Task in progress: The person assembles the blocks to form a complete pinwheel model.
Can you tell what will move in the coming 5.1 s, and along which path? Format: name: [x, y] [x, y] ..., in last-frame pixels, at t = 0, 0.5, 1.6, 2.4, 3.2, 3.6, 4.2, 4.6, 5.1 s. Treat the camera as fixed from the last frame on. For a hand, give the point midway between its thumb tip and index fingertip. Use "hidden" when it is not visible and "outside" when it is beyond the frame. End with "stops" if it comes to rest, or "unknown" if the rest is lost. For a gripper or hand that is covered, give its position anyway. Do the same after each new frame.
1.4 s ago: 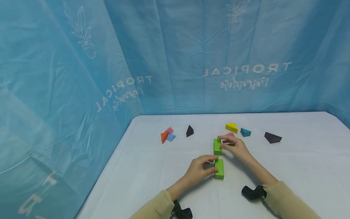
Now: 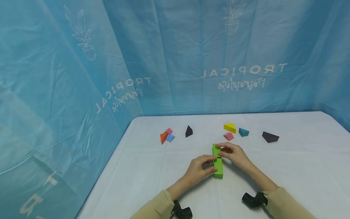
teal triangular block: [243, 132] [243, 132] [243, 132] [243, 132] [242, 132] [243, 132] [241, 126] [223, 128] [216, 137]
right hand: [212, 149] [213, 150] [213, 150] [241, 127] [241, 130] [239, 131] [237, 125] [220, 128] [213, 137]

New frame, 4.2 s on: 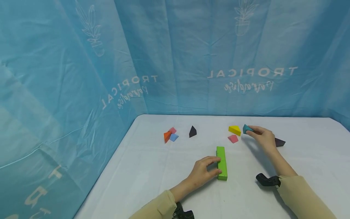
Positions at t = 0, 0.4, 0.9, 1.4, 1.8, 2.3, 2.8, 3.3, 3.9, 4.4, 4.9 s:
teal triangular block: [247, 129] [229, 130] [221, 138] [220, 140] [219, 143] stops
right hand: [243, 128] [225, 130] [217, 138] [217, 135] [215, 139] [215, 142] [215, 142] [248, 125] [280, 135] [272, 140] [271, 139]

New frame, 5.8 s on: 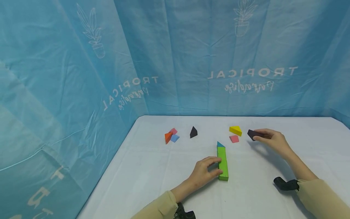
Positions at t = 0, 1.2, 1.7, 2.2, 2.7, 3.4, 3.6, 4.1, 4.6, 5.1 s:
dark brown triangular block: [254, 134] [225, 140] [226, 144] stops
right hand: [250, 134] [221, 138] [221, 143] [223, 140] [222, 140] [231, 129] [230, 134] [228, 135] [228, 133] [233, 131]

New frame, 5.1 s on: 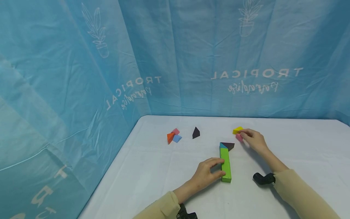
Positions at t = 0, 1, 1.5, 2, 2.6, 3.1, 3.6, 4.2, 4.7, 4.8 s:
pink triangular block: [239, 137] [239, 138] [237, 139] [231, 136] [225, 139] stops
right hand: [236, 132] [237, 134] [233, 135] [229, 134] [221, 136] [222, 133] [220, 136] [220, 136] [235, 124] [234, 126]

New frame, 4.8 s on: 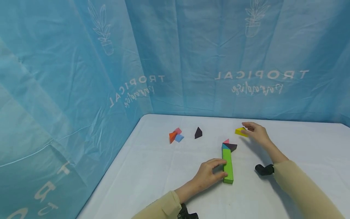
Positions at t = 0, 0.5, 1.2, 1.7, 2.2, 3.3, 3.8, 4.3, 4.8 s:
yellow triangular block: [241, 131] [242, 132] [243, 133] [244, 133] [245, 134] [228, 132] [225, 136] stops
right hand: [237, 127] [238, 128] [239, 129] [239, 130] [240, 131] [226, 128] [222, 131] stops

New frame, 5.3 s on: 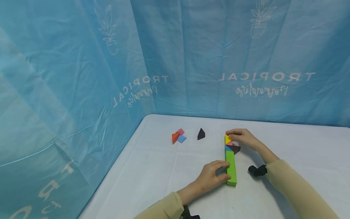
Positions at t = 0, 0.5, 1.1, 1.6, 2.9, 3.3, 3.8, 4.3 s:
right hand: [224, 133] [232, 140] [231, 159] [227, 165] stops

